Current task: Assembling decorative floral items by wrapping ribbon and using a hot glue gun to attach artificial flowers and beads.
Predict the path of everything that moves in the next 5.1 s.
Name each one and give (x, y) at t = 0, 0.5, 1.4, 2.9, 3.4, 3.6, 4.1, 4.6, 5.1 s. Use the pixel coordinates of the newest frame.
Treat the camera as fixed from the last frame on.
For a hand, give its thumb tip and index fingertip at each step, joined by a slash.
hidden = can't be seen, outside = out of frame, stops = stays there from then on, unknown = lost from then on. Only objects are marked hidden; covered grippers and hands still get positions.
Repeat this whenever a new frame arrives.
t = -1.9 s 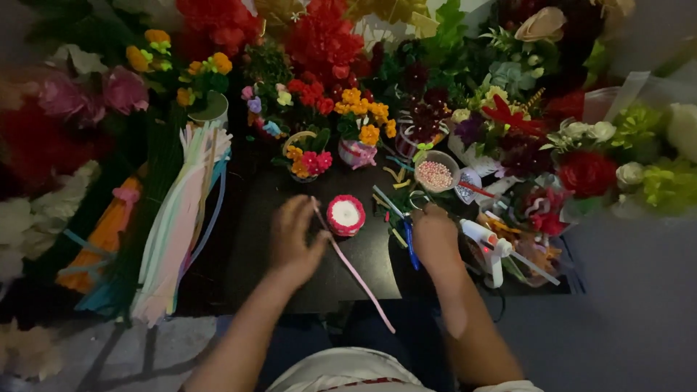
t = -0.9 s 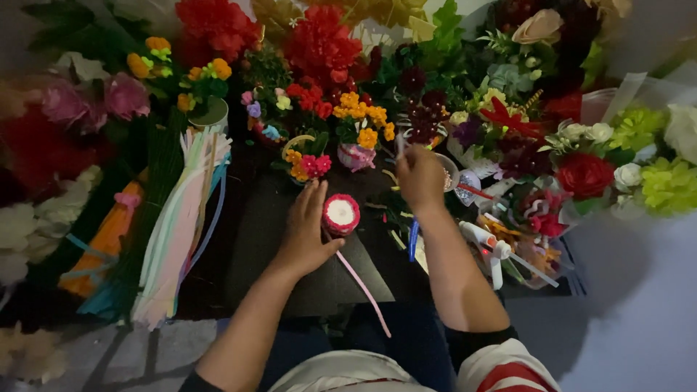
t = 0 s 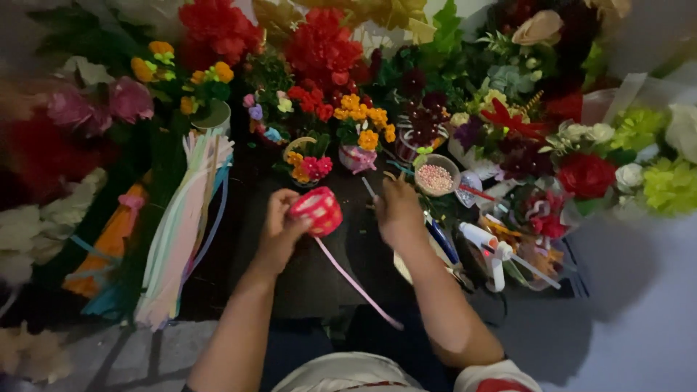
pink pipe cleaner: (348, 278) (345, 226) (353, 255) (396, 227) (357, 221) (343, 215) (335, 216) (347, 210) (362, 225)
small red woven basket with white filling: (317, 212) (305, 226) (335, 236) (329, 231) (335, 232) (333, 233) (331, 235) (325, 226) (324, 229)
translucent glue stick: (372, 194) (378, 226) stops
left hand: (310, 221)/(295, 196) (287, 225)/(299, 209) (325, 241)/(320, 203) (337, 253)/(314, 210) (347, 258)/(326, 209) (345, 253)/(330, 217) (345, 262)/(329, 220) (340, 254)/(308, 190) (321, 250)/(304, 217)
right hand: (377, 197)/(380, 185) (357, 238)/(358, 233) (375, 259)/(363, 247) (383, 239)/(385, 231) (349, 229)/(351, 220) (347, 225)/(347, 221) (343, 224)/(341, 220) (353, 223)/(351, 213) (371, 244)/(362, 231)

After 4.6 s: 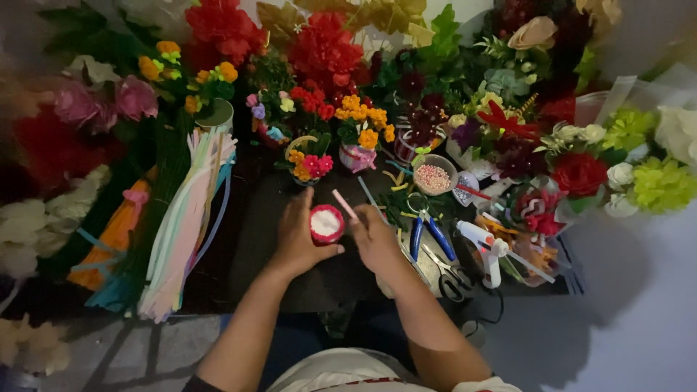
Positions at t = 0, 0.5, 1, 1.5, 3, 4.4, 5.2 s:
pink pipe cleaner: (347, 208) (362, 223) (370, 202) (403, 228) (414, 232) stops
dark green pipe cleaner: hidden hidden hidden hidden (360, 83) (354, 308) (350, 306)
bundle of pastel pipe cleaners: (186, 221) (186, 221) (186, 221) (186, 221) (186, 221) (186, 221) (170, 195)
left hand: (341, 252)/(309, 189) (322, 247)/(306, 215) (293, 253)/(289, 237) (138, 238)/(141, 231) (184, 244)/(153, 212) (334, 331)/(331, 335) (160, 253)/(146, 229)
right hand: (354, 220)/(352, 211) (371, 241)/(363, 229) (380, 223)/(376, 211) (356, 200)/(351, 191) (382, 123)/(377, 132) (375, 340)/(370, 293) (373, 317)/(372, 320)

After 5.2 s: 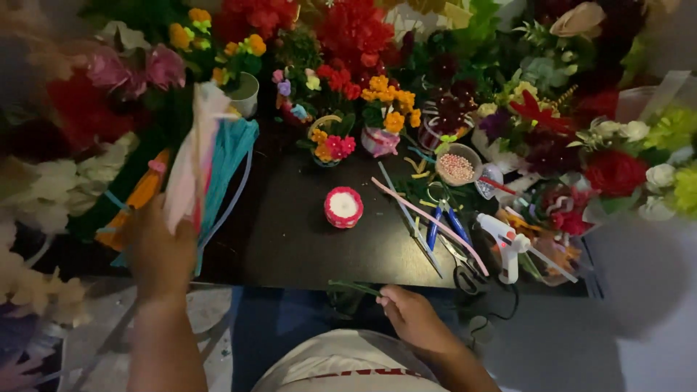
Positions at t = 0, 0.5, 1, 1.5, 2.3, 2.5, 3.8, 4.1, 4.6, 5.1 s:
dark green pipe cleaner: (362, 289) (364, 286) (365, 285) (368, 283) (366, 281) (369, 280) (347, 190) (379, 243) (387, 257) (388, 255)
bundle of pastel pipe cleaners: (194, 163) (103, 155) (229, 177) (186, 148) (240, 174) (241, 174) (230, 191) stops
bundle of teal pipe cleaners: (225, 174) (225, 174) (225, 174) (214, 130) (148, 252) stops
bundle of green floral wires: (182, 162) (182, 162) (182, 162) (198, 157) (209, 152) (212, 152) (205, 173) stops
left hand: (181, 220)/(169, 195) (112, 217)/(100, 193) (258, 246)/(208, 191) (176, 222)/(150, 169) (234, 241)/(208, 192) (248, 238)/(208, 187) (351, 234)/(339, 191) (189, 222)/(173, 201) (131, 186)/(146, 187) (148, 139)/(147, 141)
right hand: (383, 301)/(382, 304) (384, 297)/(382, 303) (383, 297)/(384, 305) (388, 295)/(386, 299) (385, 294)/(386, 301) (388, 293)/(387, 299) (361, 209)/(366, 208) (383, 250)/(384, 243) (389, 264)/(387, 256) (389, 263)/(386, 260)

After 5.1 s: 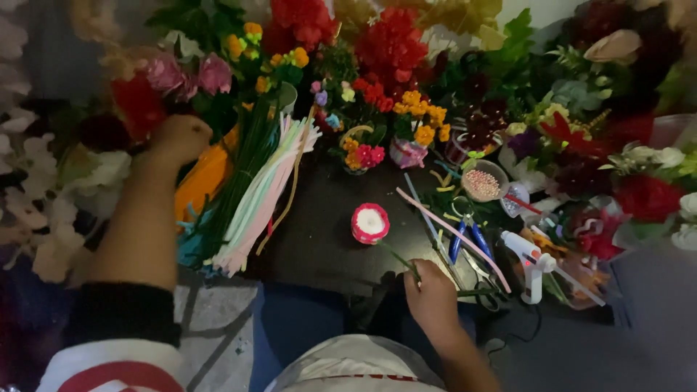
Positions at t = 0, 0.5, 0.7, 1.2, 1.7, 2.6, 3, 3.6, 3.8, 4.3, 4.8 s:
dark green pipe cleaner: (409, 266) (420, 264) (428, 257) (435, 239) (426, 243) (432, 276) (433, 272) (437, 264) (440, 259) (443, 261) (449, 273)
small pot of yellow-orange flowers: (270, 69) (270, 69) (270, 69) (270, 69) (270, 69) (270, 69) (296, 100) (287, 85) (286, 84) (292, 77) (292, 77)
left hand: (197, 140)/(196, 142) (170, 73)/(177, 73) (168, 112)/(164, 131) (256, 100)/(257, 105) (427, 178)/(436, 194) (267, 83)/(261, 81) (270, 97)/(260, 99) (270, 106)/(267, 106) (268, 105)/(264, 106) (273, 89)/(265, 103) (287, 78)/(288, 84)
right hand: (411, 273)/(407, 270) (419, 271)/(415, 270) (423, 261)/(418, 260) (426, 245)/(418, 245) (399, 241)/(395, 249) (401, 273)/(387, 278) (402, 269)/(391, 273) (404, 263)/(395, 267) (409, 257)/(397, 263) (412, 259)/(399, 263) (417, 270)/(400, 273)

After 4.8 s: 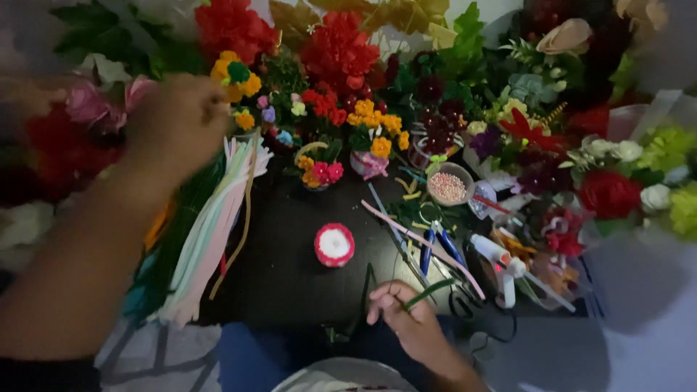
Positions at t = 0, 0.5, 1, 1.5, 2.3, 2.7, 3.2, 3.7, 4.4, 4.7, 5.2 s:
dark green pipe cleaner: (420, 296) (474, 330) (424, 320) (366, 354) (372, 357) (399, 254) (341, 155) (338, 161) stops
left hand: (217, 107)/(222, 113) (298, 146)/(301, 136) (380, 281)/(393, 267) (253, 289)/(279, 291) (278, 236)/(275, 227) (305, 126)/(303, 124) (325, 144)/(325, 139) (317, 140)/(318, 140) (313, 144)/(315, 144) (311, 145)/(314, 147) (318, 140)/(316, 144)
right hand: (386, 297)/(370, 301) (438, 322)/(417, 318) (392, 325)/(376, 321) (364, 357)/(349, 353) (369, 367)/(361, 374) (380, 255)/(379, 265) (332, 167)/(343, 165) (325, 177)/(336, 177) (322, 182)/(333, 171) stops

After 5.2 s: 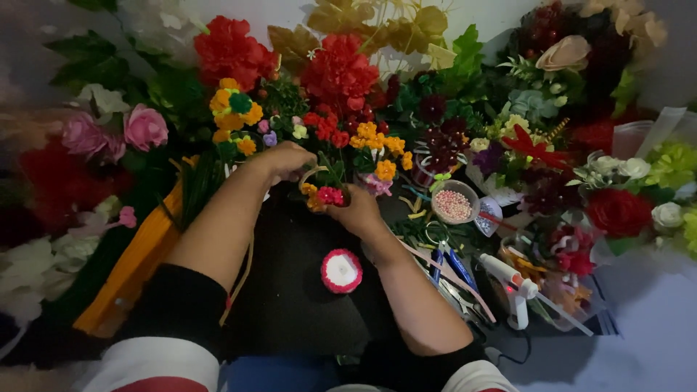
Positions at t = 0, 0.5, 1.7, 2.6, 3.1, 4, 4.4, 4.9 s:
dark green pipe cleaner: (340, 183) (352, 189) (375, 283) stops
left hand: (319, 162)/(316, 165) (299, 139)/(303, 138) (306, 211)/(302, 199) (306, 178)/(286, 170) (313, 184)/(306, 184) (309, 210)/(305, 186) (306, 211)/(303, 196) (299, 191)/(308, 176)
right hand: (323, 208)/(336, 193) (341, 199)/(346, 189) (343, 168)/(339, 172) (316, 163)/(309, 162) (311, 159)/(305, 152) (322, 171)/(314, 174) (333, 161)/(315, 150) (351, 196)/(345, 183)

